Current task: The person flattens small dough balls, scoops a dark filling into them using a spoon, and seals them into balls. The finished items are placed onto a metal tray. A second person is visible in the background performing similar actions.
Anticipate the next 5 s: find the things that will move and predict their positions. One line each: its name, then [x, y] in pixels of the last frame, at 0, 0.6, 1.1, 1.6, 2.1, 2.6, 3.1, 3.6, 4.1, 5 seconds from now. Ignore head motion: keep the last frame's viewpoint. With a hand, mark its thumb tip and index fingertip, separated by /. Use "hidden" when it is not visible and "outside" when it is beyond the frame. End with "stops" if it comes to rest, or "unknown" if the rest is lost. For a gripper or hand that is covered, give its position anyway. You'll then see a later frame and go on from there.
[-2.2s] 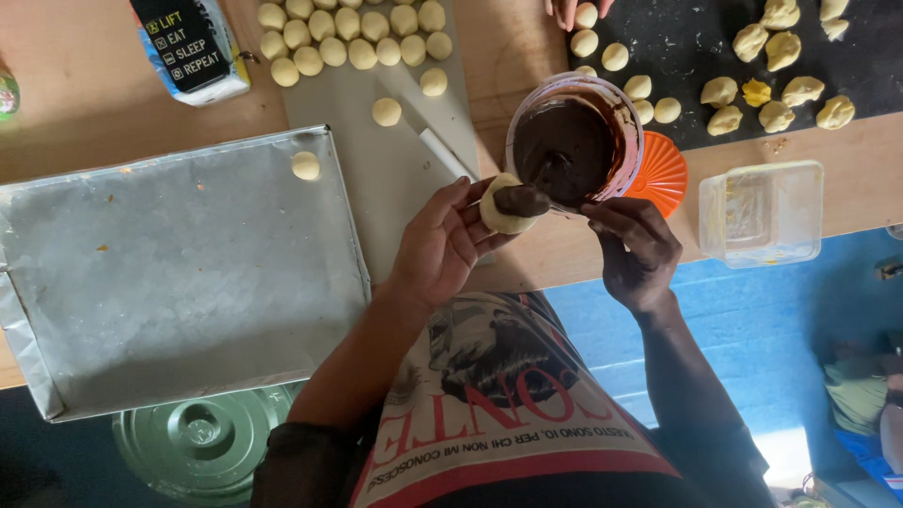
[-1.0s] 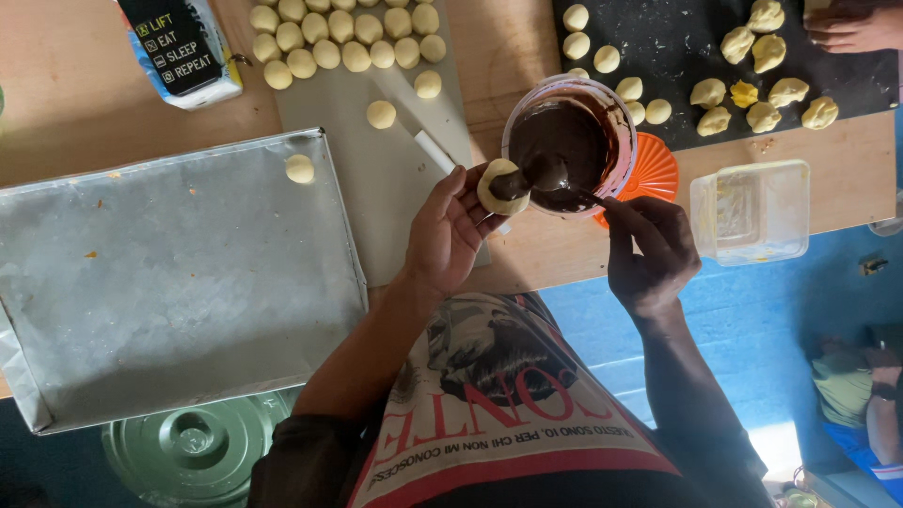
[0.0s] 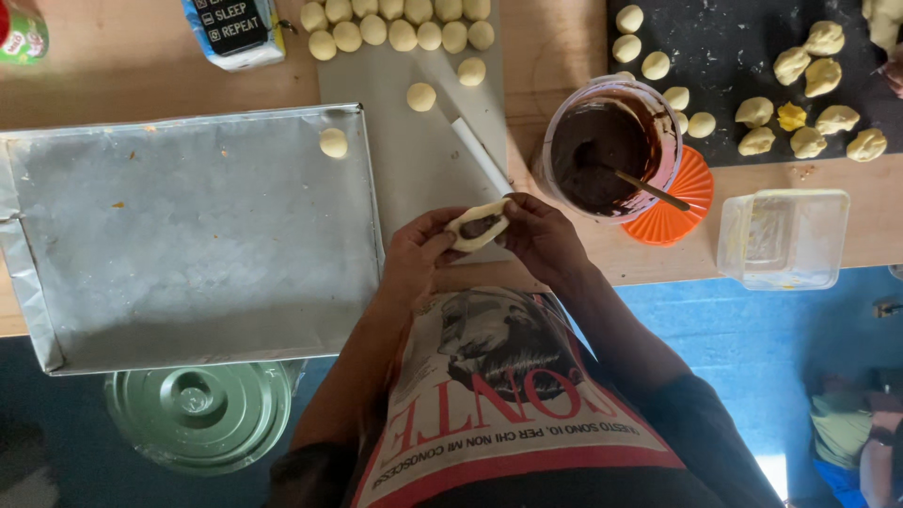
pale dough ball: [478, 226] [447, 178] [439, 193] [458, 219] [447, 217] [448, 233] [452, 218] [451, 228] [452, 209] [410, 222]
left hand: [456, 236]/[463, 210] [445, 211]/[411, 164] [425, 186]/[426, 165] [451, 209]/[462, 187] [433, 204]/[445, 189] [403, 198]/[470, 169] [403, 184]/[475, 178] [438, 184]/[471, 179] [434, 183]/[474, 174] [405, 210]/[421, 208]
right hand: [507, 205]/[501, 203] [458, 182]/[455, 179] [451, 219]/[455, 212] [461, 205]/[467, 194] [465, 228]/[470, 196] [442, 235]/[433, 212] [461, 218]/[459, 215] [447, 227]/[431, 215] [455, 211]/[454, 207] [423, 219]/[409, 223]

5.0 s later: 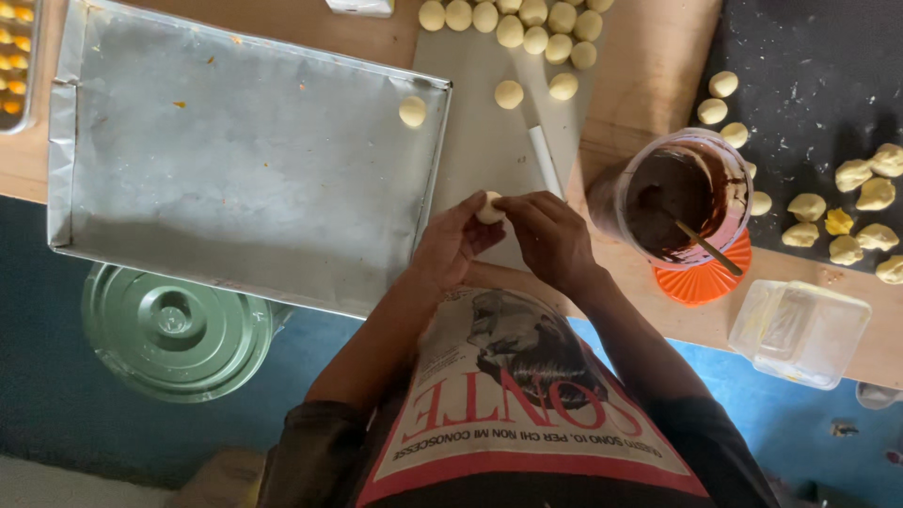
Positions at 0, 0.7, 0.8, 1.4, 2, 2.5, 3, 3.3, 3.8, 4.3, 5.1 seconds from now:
metal spoon: [696, 237] [696, 237] [696, 237] [696, 237] [696, 237] [696, 237] [696, 237] [696, 237] [696, 237] [696, 237] [723, 217]
small white rolling pin: [547, 172] [547, 172] [547, 172] [547, 172] [550, 176] [511, 187] [512, 211] [509, 233] [540, 189] [549, 197] [549, 197]
pale dough ball: [490, 207] [362, 97] stops
pale dough ball: [509, 95] [509, 95] [509, 95] [512, 97] [510, 206] [510, 196] [510, 196] [510, 196] [512, 201] [543, 213] [520, 208]
left hand: [481, 196]/[492, 199] [384, 119]/[351, 79] [375, 115]/[339, 74] [511, 91]/[504, 67] [515, 203]/[508, 185] [515, 184]/[503, 138] [507, 227]/[501, 183] [483, 248]/[497, 218] [512, 207]/[512, 173] [514, 189]/[529, 203] [508, 192]/[511, 194]
right hand: [509, 208]/[496, 208] [514, 234]/[512, 220] [519, 238]/[517, 224] [534, 222]/[533, 205] [555, 204]/[561, 177] [523, 173]/[535, 142] [512, 218]/[535, 180] [531, 240]/[532, 227] [537, 222]/[544, 198] [527, 230]/[536, 222] [765, 255]/[755, 245]

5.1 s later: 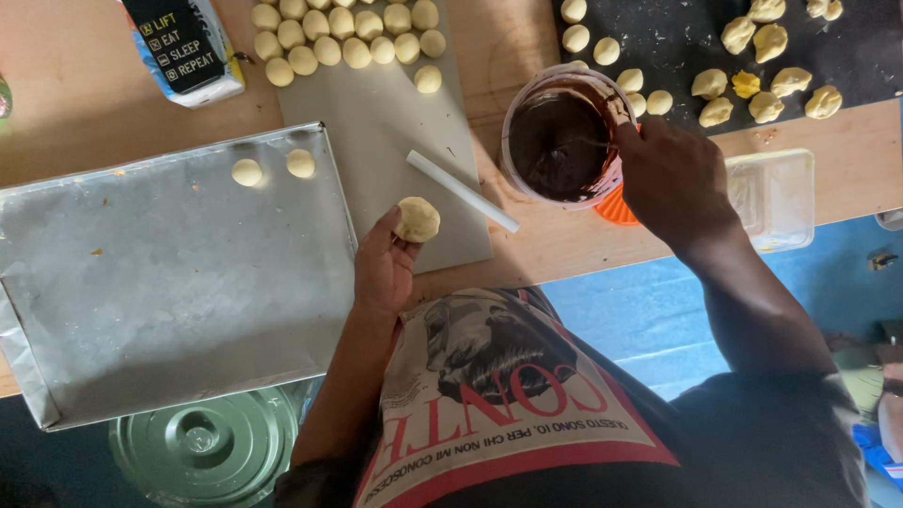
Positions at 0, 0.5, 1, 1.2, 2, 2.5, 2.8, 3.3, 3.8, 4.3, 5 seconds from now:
metal spoon: [600, 144] [602, 193] [598, 196] [592, 197] [561, 201] [567, 187] [596, 165] stops
pale dough ball: [416, 219] [438, 216] [453, 217] [456, 213] [496, 202] [494, 191] [483, 193] [452, 229] [410, 207] [396, 215] [417, 233]
left hand: [395, 210]/[404, 209] [421, 206]/[426, 201] [437, 205]/[442, 201] [434, 203]/[445, 199] [448, 178]/[488, 177] [453, 173]/[484, 169] [447, 182]/[474, 172] [436, 240]/[440, 206] [391, 220]/[403, 194] [395, 214]/[388, 185] [433, 252]/[392, 176]
right hand: [648, 163]/[637, 158] [624, 188]/[627, 197] [612, 199]/[608, 203] [615, 203]/[611, 212] [595, 201]/[584, 200] [591, 194]/[585, 193] [609, 170]/[614, 155] [477, 222]/[475, 217] [420, 219]/[409, 218] [417, 242]/[411, 222] [426, 225]/[435, 163]

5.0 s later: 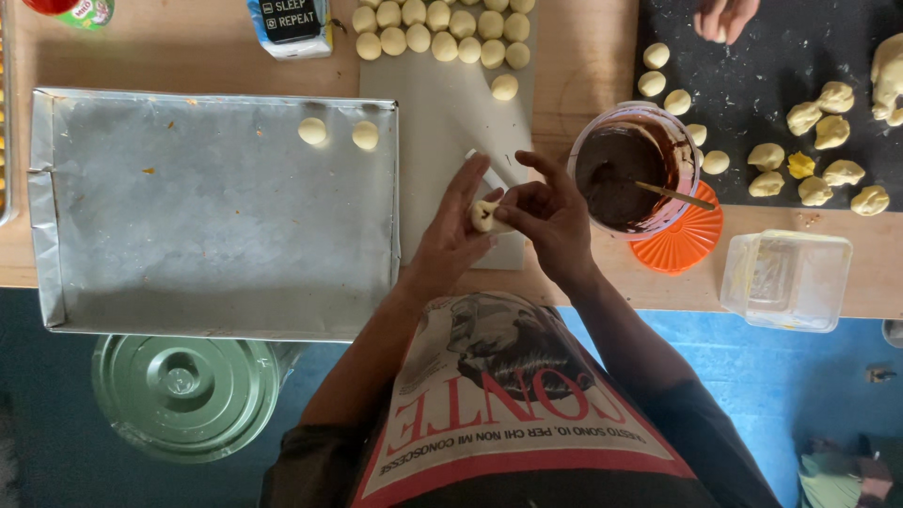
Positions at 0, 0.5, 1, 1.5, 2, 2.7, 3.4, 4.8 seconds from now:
pale dough ball: [312, 130] [312, 130] [312, 130] [312, 130] [312, 130] [312, 130] [312, 130] [287, 125]
pale dough ball: [484, 216] [478, 227] [476, 228] [475, 217] [477, 224] [466, 212] [450, 217] [221, 123]
left hand: [494, 238]/[476, 157] [460, 200]/[488, 212] [436, 178]/[503, 177] [444, 183]/[498, 184] [477, 193]/[501, 193] [446, 179]/[484, 170] [431, 186]/[473, 184] [294, 129]/[250, 102]
right hand: [494, 211]/[519, 155] [492, 226]/[494, 200] [480, 224]/[480, 226] [480, 232]/[477, 213] [484, 223]/[478, 229] [487, 207]/[471, 204] [460, 211]/[448, 220] [426, 207]/[414, 188]

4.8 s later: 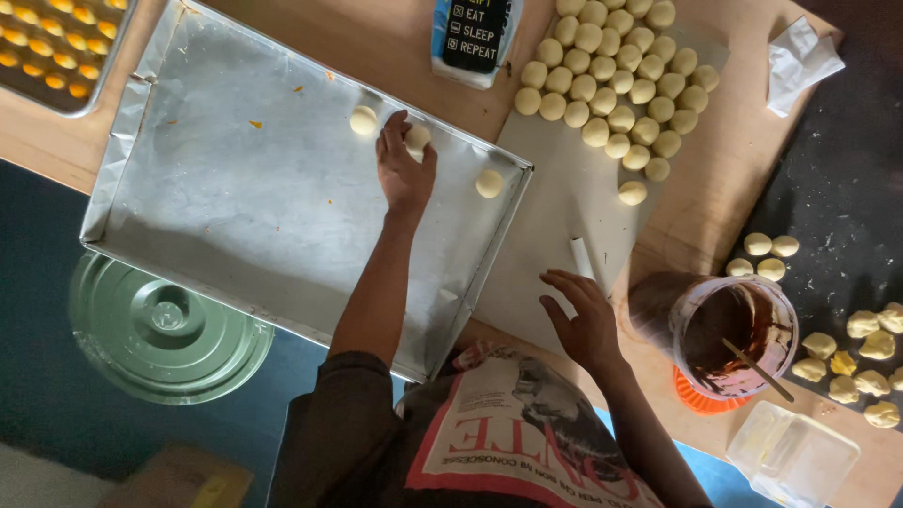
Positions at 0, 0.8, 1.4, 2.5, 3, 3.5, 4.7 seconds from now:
small white rolling pin: [587, 271] [587, 271] [587, 271] [577, 297] [574, 287] [558, 340] [627, 301]
pale dough ball: [632, 193] [632, 193] [632, 193] [571, 317] [565, 309] [565, 309] [599, 322]
left hand: [427, 151]/[405, 114] [375, 118]/[330, 89] [534, 149]/[541, 121] [572, 324]/[572, 300] [591, 271]/[588, 223] [536, 354]/[545, 319] [590, 303]/[591, 304]
right hand: [543, 297]/[541, 277] [548, 305]/[547, 286] [574, 309]/[576, 292] [590, 323]/[598, 306] [590, 270]/[611, 238] [578, 355]/[576, 340] [640, 373]/[653, 368]

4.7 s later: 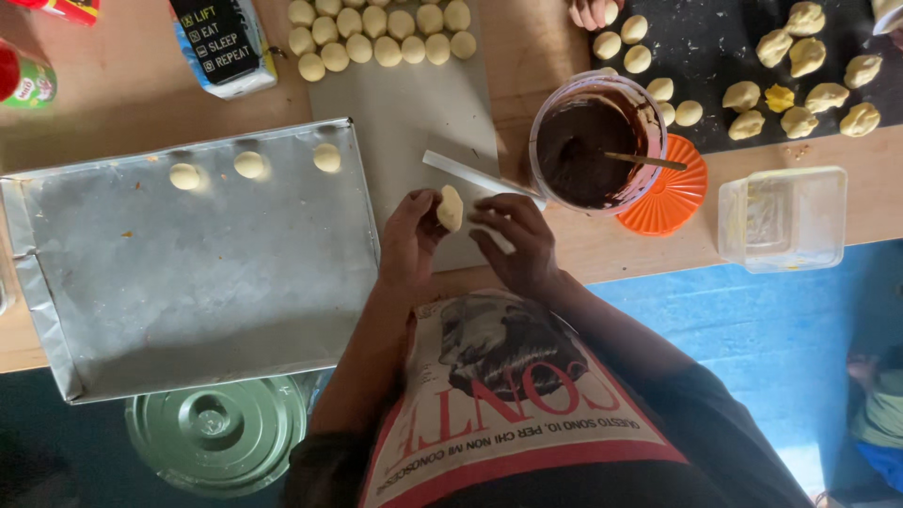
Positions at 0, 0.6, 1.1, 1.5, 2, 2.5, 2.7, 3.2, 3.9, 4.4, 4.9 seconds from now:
metal spoon: [631, 158] [631, 158] [615, 146] [624, 191] [622, 201] [638, 173] [617, 173] [585, 173] [637, 139] [623, 187] [623, 187]
pale dough ball: [449, 209] [429, 202] [433, 210] [456, 224] [465, 224] [509, 187] [532, 171] [518, 169] [500, 169] [487, 209] [446, 218]
left hand: [425, 198]/[435, 198] [422, 193]/[427, 191] [431, 200]/[432, 202] [451, 221]/[448, 205] [454, 216]/[456, 209] [500, 191]/[495, 172] [498, 165]/[513, 152] [473, 163]/[504, 148] [461, 160]/[485, 153] [473, 215]/[477, 187] [419, 247]/[416, 225]
right hand: [472, 229]/[471, 218] [447, 270]/[453, 230] [632, 147]/[632, 150] [663, 198]/[649, 202] [643, 203]/[640, 201] [669, 192]/[659, 191] [643, 190]/[640, 181] [618, 179]/[607, 178] [664, 155]/[658, 154] [515, 183]/[498, 186] [476, 182]/[474, 181]

